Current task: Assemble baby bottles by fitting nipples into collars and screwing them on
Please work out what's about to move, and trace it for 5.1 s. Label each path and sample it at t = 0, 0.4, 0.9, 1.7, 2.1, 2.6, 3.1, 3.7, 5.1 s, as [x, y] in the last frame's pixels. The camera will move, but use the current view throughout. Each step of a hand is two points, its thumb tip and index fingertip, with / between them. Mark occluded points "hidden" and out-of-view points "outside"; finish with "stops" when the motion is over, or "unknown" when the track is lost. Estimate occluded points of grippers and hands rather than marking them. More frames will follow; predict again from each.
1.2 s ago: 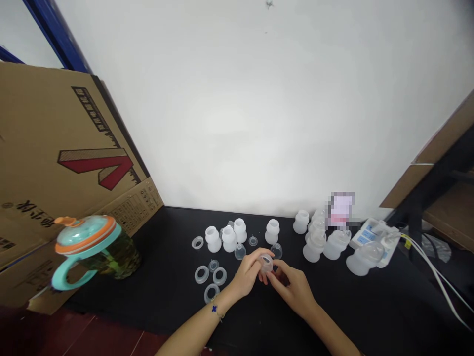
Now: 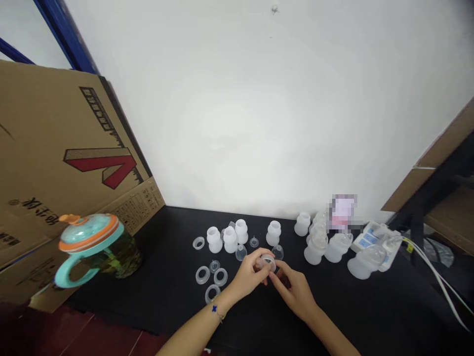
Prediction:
left hand: [273, 264]/[274, 258] [274, 264]/[274, 260] [273, 262]/[274, 261] [268, 257]/[274, 263] [266, 260]/[274, 261] [272, 265]/[273, 260] [271, 261]/[273, 264] [267, 257]/[274, 263] [266, 263]/[267, 269]

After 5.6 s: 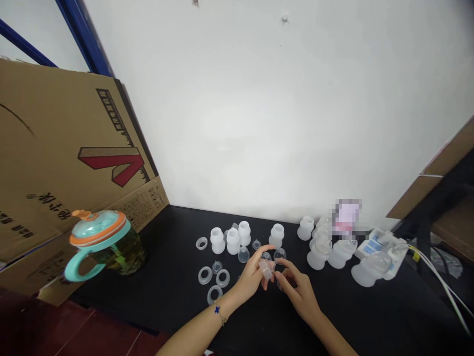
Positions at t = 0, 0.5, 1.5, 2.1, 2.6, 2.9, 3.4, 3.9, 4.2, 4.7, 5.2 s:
translucent collar with clear nipple: [267, 268] [268, 271] [270, 272] [272, 271] [274, 274] [273, 276] [265, 264] [268, 265] [268, 265] [268, 263] [264, 256]
left hand: [273, 262]/[275, 248] [276, 266]/[279, 252] [276, 272]/[281, 266] [276, 269]/[281, 260] [271, 267]/[279, 263] [271, 269]/[279, 269] [266, 263]/[270, 261] [270, 263]/[272, 262] [270, 263]/[272, 264] [268, 263]/[272, 260] [266, 253]/[269, 244]
right hand: [277, 272]/[273, 263] [277, 274]/[271, 263] [278, 272]/[274, 271] [279, 270]/[273, 266] [279, 269]/[276, 273] [277, 268]/[275, 276] [280, 264]/[277, 272] [288, 251]/[284, 244] [282, 248]/[281, 231] [283, 245]/[281, 231] [286, 244]/[286, 243]

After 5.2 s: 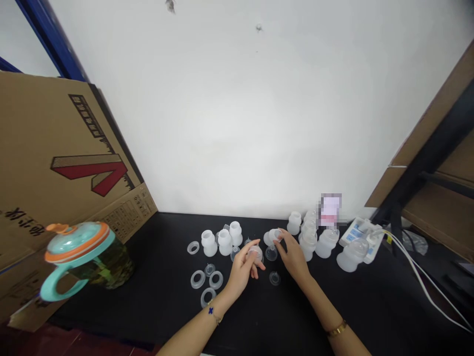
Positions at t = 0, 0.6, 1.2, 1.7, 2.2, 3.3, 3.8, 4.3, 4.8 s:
translucent collar with clear nipple: [255, 253] [247, 247] [251, 249] [262, 264] [256, 256] [255, 249] [254, 246] stops
frosted white baby bottle: [273, 237] [280, 244] [286, 260] [283, 262] [284, 256] [289, 255] stops
left hand: [257, 250]/[260, 242] [246, 245]/[250, 232] [248, 248]/[253, 234] [277, 280]/[267, 249] [255, 255]/[257, 241] [261, 257]/[255, 240] [257, 251]/[253, 236] [254, 249]/[256, 239] [247, 241]/[255, 247]
right hand: [276, 240]/[276, 239] [291, 245]/[294, 239] [289, 244]/[283, 239] [287, 247]/[277, 242] [286, 247]/[279, 242] [292, 243]/[280, 244] [292, 244]/[281, 244] [291, 243]/[279, 246] [291, 242]/[279, 248]

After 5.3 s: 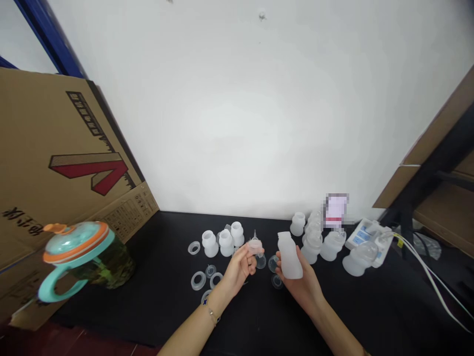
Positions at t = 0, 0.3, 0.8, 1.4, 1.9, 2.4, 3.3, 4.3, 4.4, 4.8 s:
frosted white baby bottle: [290, 256] [290, 258] [286, 254] [285, 256] [284, 262] [277, 264] stops
left hand: [251, 244]/[259, 244] [246, 240]/[257, 247] [250, 245]/[255, 243] [248, 244]/[253, 244] [248, 245]/[252, 243] [254, 249]/[255, 245] [258, 253]/[259, 245] stops
right hand: [293, 245]/[282, 248] [292, 246]/[281, 249] [291, 247]/[280, 244] [291, 251]/[283, 246] [288, 258]/[284, 251] [278, 267]/[279, 255] [275, 267]/[276, 256] [277, 260]/[275, 253] [274, 266]/[276, 252] [273, 265]/[275, 253]

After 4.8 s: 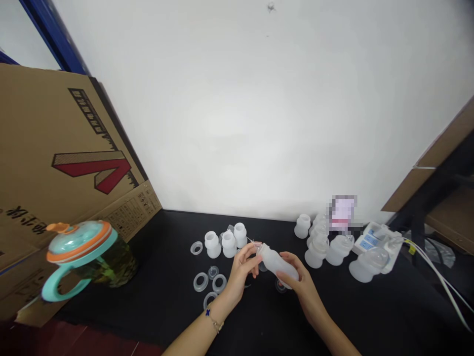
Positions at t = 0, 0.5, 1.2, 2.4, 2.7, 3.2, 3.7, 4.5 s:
right hand: [278, 269]/[280, 256] [280, 263]/[274, 261] [272, 277]/[272, 260] [271, 278]/[270, 260] [271, 278]/[273, 261] [274, 270]/[270, 262] [278, 262]/[270, 261] [271, 275]/[269, 262]

